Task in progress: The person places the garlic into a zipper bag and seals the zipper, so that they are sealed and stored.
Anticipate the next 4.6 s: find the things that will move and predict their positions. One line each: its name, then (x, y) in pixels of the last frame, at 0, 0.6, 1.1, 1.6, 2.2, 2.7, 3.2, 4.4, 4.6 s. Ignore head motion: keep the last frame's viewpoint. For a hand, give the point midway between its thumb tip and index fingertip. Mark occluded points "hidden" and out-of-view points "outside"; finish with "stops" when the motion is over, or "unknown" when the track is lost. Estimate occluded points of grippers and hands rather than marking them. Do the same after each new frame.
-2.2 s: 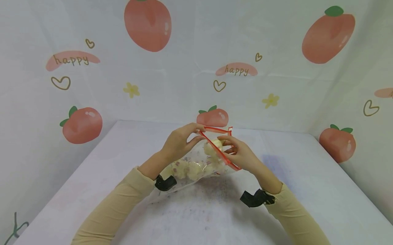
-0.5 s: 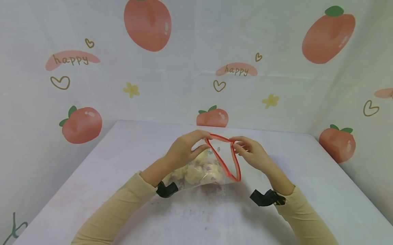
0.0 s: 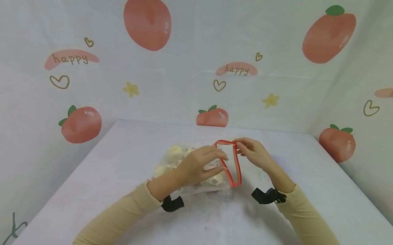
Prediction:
clear zipper bag with red seal: (196, 169) (196, 169) (199, 163) (202, 157) (202, 157) (202, 158) (203, 158) (203, 158) (203, 161)
left hand: (224, 167) (227, 196) (218, 193) (209, 188) (215, 196) (214, 198) (211, 200) (216, 184) (223, 163)
right hand: (233, 144) (236, 145) (242, 145) (245, 147) stops

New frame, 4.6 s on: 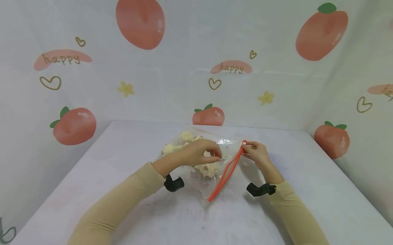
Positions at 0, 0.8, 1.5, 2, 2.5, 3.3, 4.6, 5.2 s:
left hand: (218, 162) (236, 135) (243, 136) (241, 140) stops

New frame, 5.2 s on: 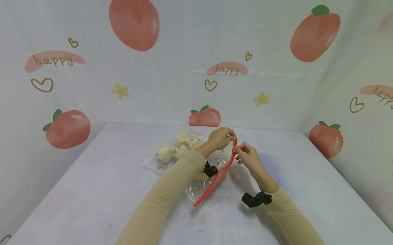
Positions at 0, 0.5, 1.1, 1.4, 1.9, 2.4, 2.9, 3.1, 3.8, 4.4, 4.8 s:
right hand: (234, 150) (233, 153) (232, 155) (232, 157) (231, 158) (230, 160) (228, 161) (228, 162) (225, 165) (223, 169) (223, 171)

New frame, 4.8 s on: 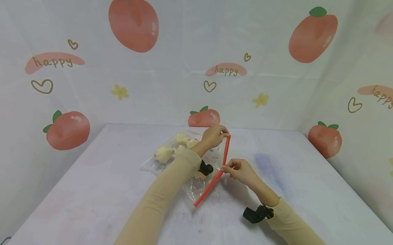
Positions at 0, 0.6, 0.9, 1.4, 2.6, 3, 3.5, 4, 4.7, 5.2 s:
left hand: (228, 136) (227, 136) (227, 136) (227, 135) (226, 132) (226, 131) (225, 129) stops
right hand: (222, 171) (221, 175) (219, 178) (218, 180) (214, 186) (212, 189) (209, 192) (206, 197) (204, 204) (204, 206)

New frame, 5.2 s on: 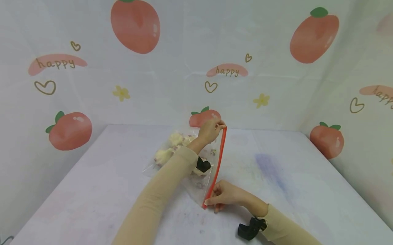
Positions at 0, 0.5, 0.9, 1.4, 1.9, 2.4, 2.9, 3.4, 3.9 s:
clear zipper bag with red seal: (192, 163) (193, 163) (196, 160) (195, 159) (197, 159) (200, 160) stops
left hand: (225, 126) (220, 131) (189, 132) (164, 143) (163, 153) (163, 156) (164, 157) stops
right hand: (205, 206) (213, 181) (222, 177) (229, 162) (229, 160) (233, 162) (235, 163) (234, 163) (236, 168)

